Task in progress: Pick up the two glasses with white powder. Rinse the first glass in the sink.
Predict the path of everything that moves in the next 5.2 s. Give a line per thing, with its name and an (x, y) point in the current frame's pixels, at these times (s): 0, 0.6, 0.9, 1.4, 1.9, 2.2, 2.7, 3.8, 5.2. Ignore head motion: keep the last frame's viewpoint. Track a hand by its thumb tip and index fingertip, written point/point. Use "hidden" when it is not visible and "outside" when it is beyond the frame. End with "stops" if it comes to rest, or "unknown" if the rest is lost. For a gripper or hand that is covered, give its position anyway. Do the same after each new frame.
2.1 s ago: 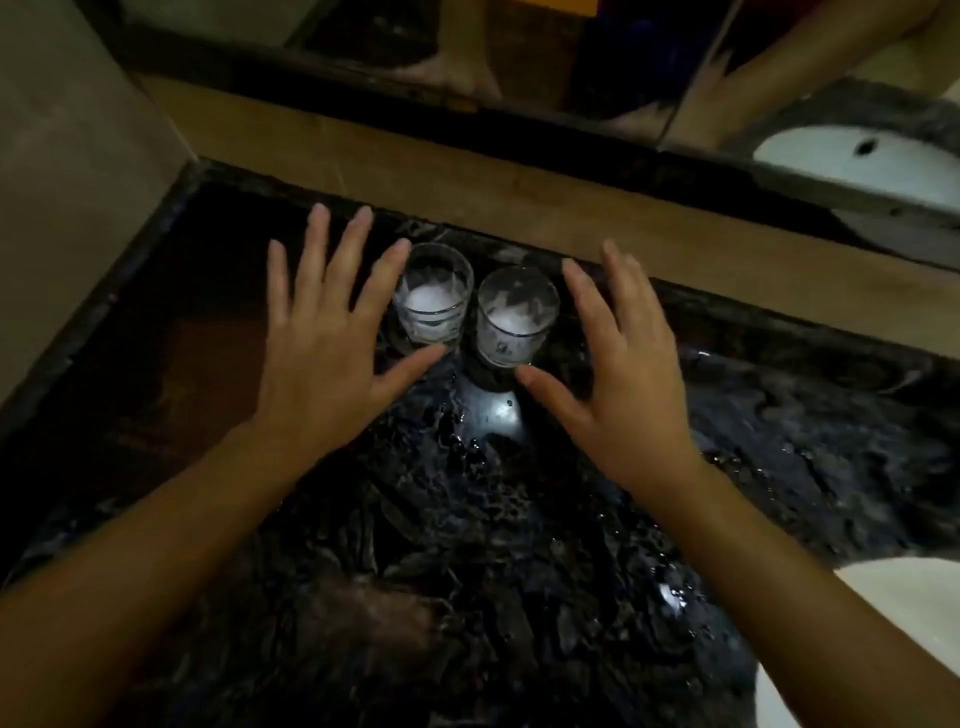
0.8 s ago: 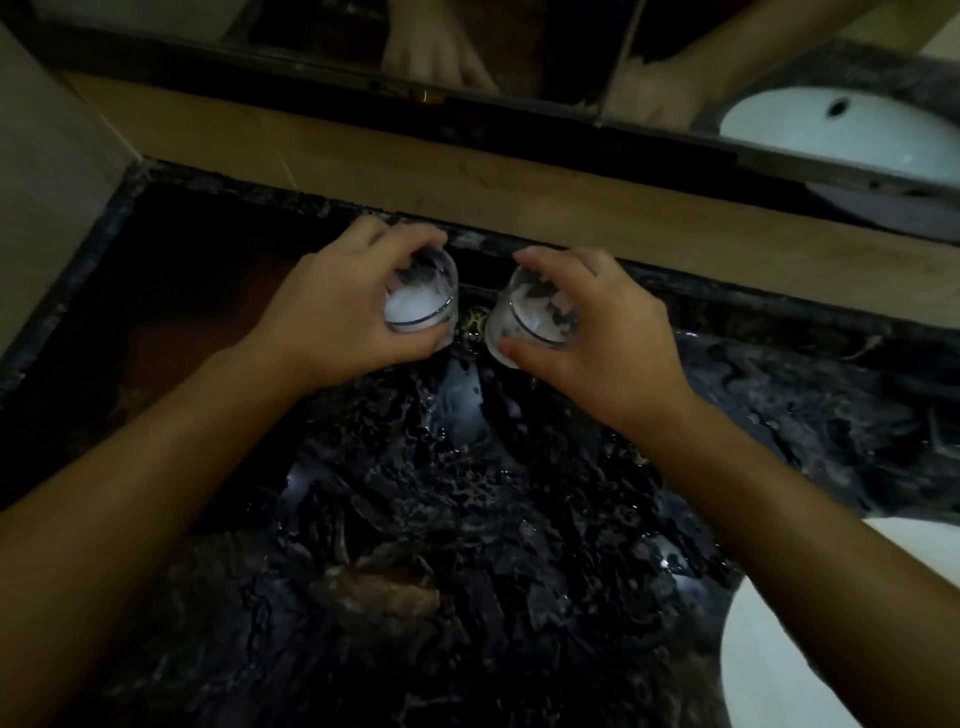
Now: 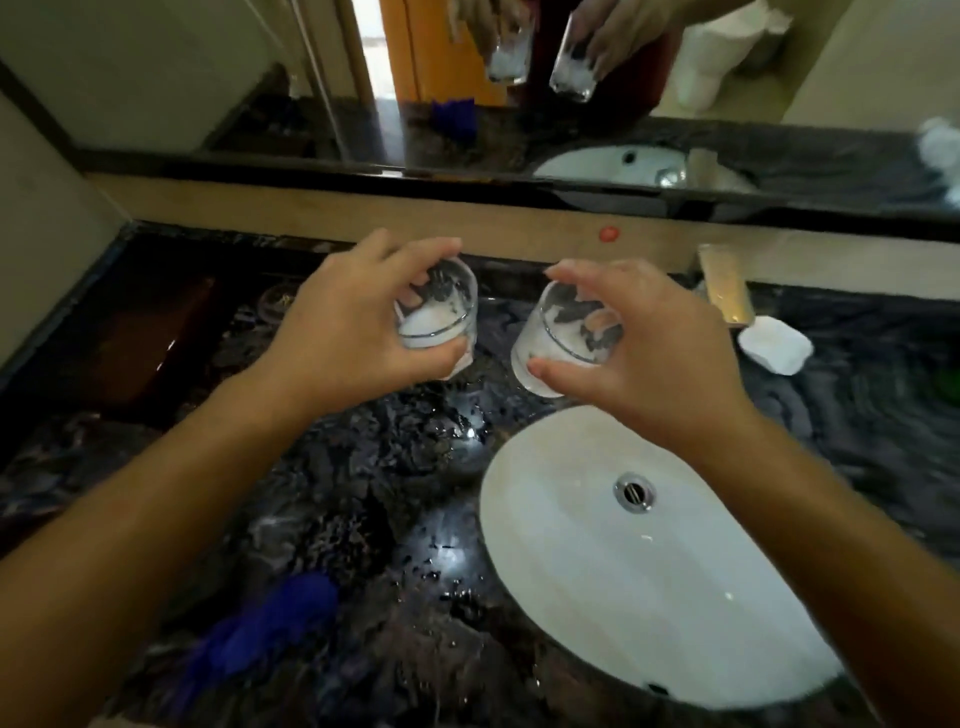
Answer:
small clear drinking glass: (437, 315) (607, 584) (643, 720) outside outside outside outside stops
small clear drinking glass: (564, 338) (855, 638) outside outside outside outside outside (695, 511) (655, 426)
left hand: (462, 344)/(454, 240) (638, 642)/(630, 505) outside/(658, 650) outside/(657, 718) outside/(660, 715) outside/(666, 717) outside/(780, 724) (723, 555)/(685, 474) (684, 456)/(645, 403)
right hand: (532, 359)/(555, 265) (816, 673)/(840, 546) outside/(837, 692) outside outside outside outside/(914, 694) outside/(901, 688) (741, 290)/(747, 252)

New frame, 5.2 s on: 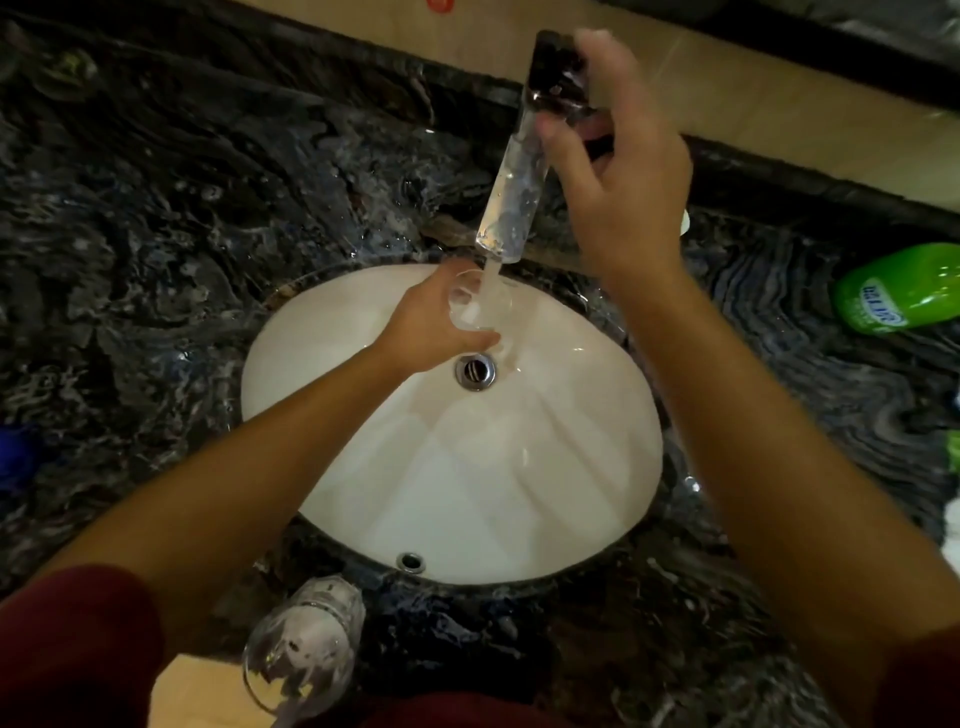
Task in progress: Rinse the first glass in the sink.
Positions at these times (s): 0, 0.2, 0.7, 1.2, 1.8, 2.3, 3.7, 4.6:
small clear drinking glass: (475, 302) (473, 305) (477, 313) (467, 320) (470, 305) (467, 306) (474, 327) (455, 336)
left hand: (500, 340)/(478, 272) (499, 343)/(475, 280) (500, 359)/(486, 288) (499, 319)/(480, 298) (464, 286)/(487, 306) (454, 293)/(489, 313) (469, 297)/(479, 290) (435, 336)/(454, 339)
right hand: (557, 111)/(588, 48) (557, 251)/(557, 227) (471, 309)/(466, 314) (483, 279)/(476, 295) (455, 308)/(482, 283) (446, 313)/(483, 294) (498, 308)/(473, 330) (466, 299)/(477, 294)

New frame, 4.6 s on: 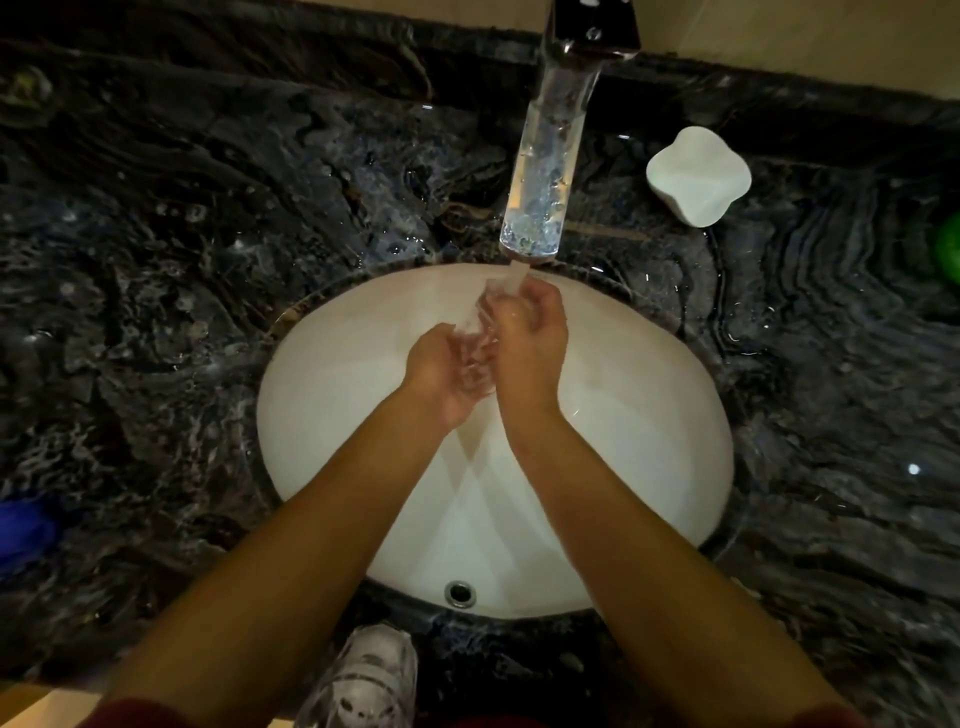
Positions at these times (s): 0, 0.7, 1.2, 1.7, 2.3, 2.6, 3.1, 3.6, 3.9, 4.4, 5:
small clear drinking glass: (482, 342) (488, 321) (501, 324) (514, 322) (496, 356) (489, 319) (505, 332) (502, 333) (519, 319) (513, 331) (509, 301)
left hand: (459, 341)/(481, 346) (473, 289)/(504, 307) (495, 278)/(507, 297) (513, 280)/(519, 285) (497, 332)/(515, 342) (480, 285)/(504, 301) (487, 290)/(502, 308) (484, 300)/(507, 312) (478, 282)/(494, 292) (488, 285)/(497, 308) (536, 325)/(504, 262)
right hand: (490, 300)/(502, 292) (470, 334)/(500, 297) (507, 295)/(506, 292) (550, 282)/(519, 327) (488, 313)/(494, 302) (507, 320)/(505, 319) (498, 353)/(513, 363) (502, 298)/(513, 304) (498, 328)/(490, 343) (508, 295)/(520, 292) (498, 328)/(481, 332)

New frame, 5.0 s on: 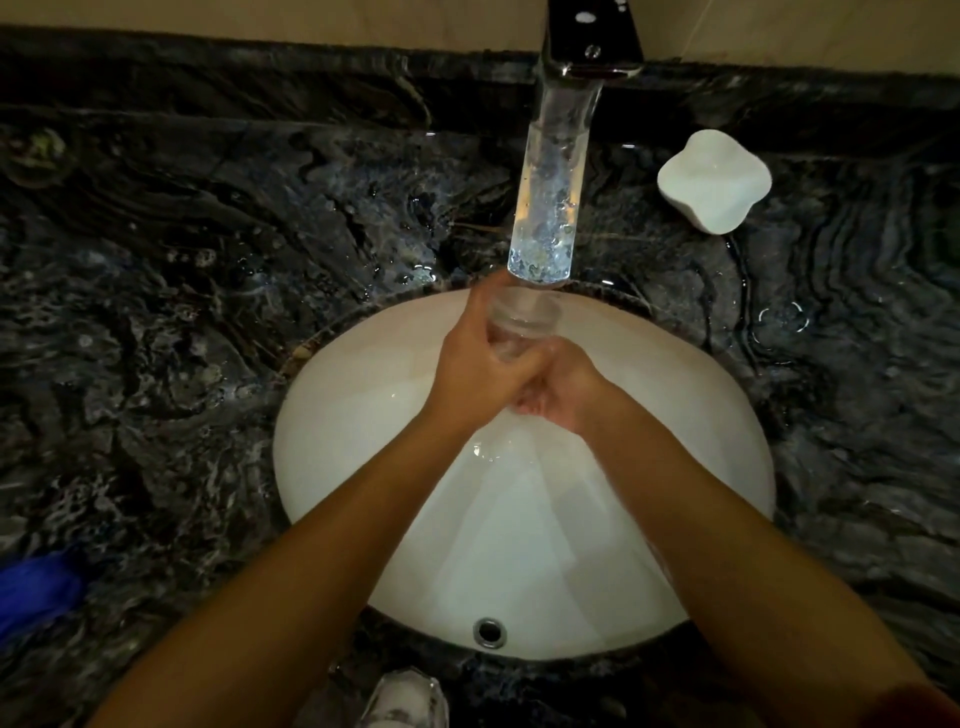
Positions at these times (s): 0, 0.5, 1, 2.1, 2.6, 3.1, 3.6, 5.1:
small clear drinking glass: (522, 323) (514, 339) (518, 336) (517, 353) (501, 338) (499, 357) (513, 359) (515, 370)
left hand: (551, 347)/(514, 284) (497, 290)/(510, 316) (487, 304)/(505, 326) (469, 309)/(485, 312) (468, 303)/(485, 311) (481, 311)/(498, 326) (497, 320)/(504, 347) (498, 304)/(524, 333)
right hand: (513, 350)/(495, 356) (520, 314)/(507, 322) (508, 319)/(510, 323) (534, 312)/(509, 336) (543, 329)/(535, 312) (488, 371)/(472, 358) (485, 392)/(482, 381) (523, 348)/(499, 315)

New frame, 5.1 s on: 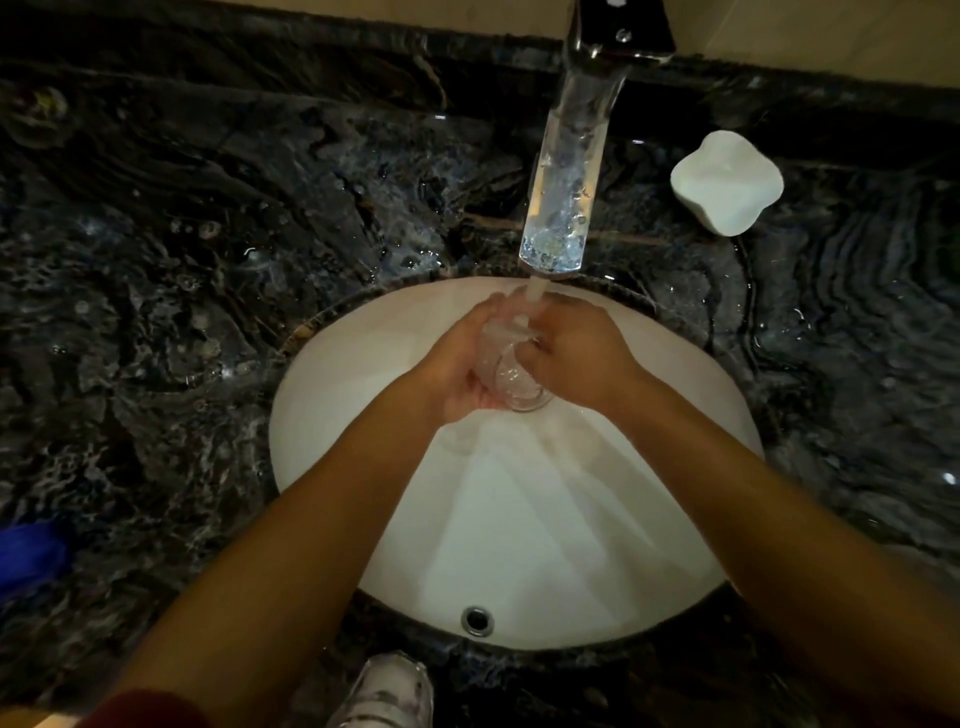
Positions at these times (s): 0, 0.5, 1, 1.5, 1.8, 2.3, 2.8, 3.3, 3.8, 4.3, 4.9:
small clear drinking glass: (516, 362) (531, 348) (523, 352) (511, 360) (528, 351) (505, 344) (506, 334) (519, 337) (527, 331) (518, 347) (513, 336)
left hand: (503, 295)/(527, 325) (503, 295)/(527, 320) (512, 300)/(503, 307) (480, 308)/(498, 337) (489, 290)/(502, 299) (465, 291)/(478, 305) (488, 295)/(502, 293) (525, 315)/(534, 307) (498, 278)/(537, 310) (536, 331)/(516, 305) (478, 291)/(492, 292)
right hand: (526, 340)/(503, 305) (547, 365)/(540, 361) (504, 337)/(502, 355) (487, 326)/(504, 327) (478, 343)/(507, 374) (540, 333)/(508, 351) (521, 296)/(491, 335) (540, 302)/(506, 349) (505, 329)/(521, 314) (555, 292)/(484, 342) (498, 297)/(501, 307)

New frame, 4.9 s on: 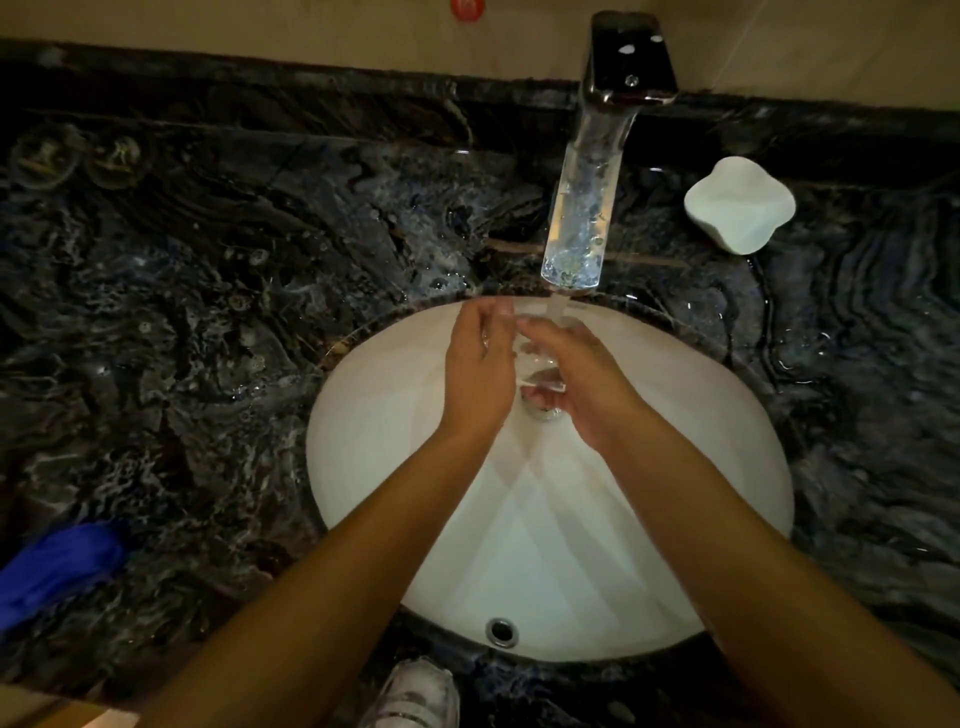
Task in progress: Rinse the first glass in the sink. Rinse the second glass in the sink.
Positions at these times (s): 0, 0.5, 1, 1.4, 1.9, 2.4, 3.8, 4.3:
small clear drinking glass: (535, 351) (526, 349) (521, 394) (508, 421) (439, 399) (352, 437) (185, 715) outside
chrome faucet lever: (630, 57) (630, 57) (630, 57) (630, 57) (630, 57) (625, 91) (623, 81) (623, 81)
left hand: (502, 309)/(515, 310) (530, 332)/(515, 321) (532, 351)/(565, 383) (521, 417)/(544, 394) (484, 396)/(448, 346) (435, 453)/(368, 367) (264, 702)/(171, 645) outside/(287, 650)
right hand: (521, 314)/(524, 324) (520, 306)/(508, 322) (523, 316)/(519, 338) (552, 364)/(535, 366) (657, 264)/(656, 205) (578, 262)/(627, 117) (548, 286)/(623, 147) (545, 295)/(616, 154)

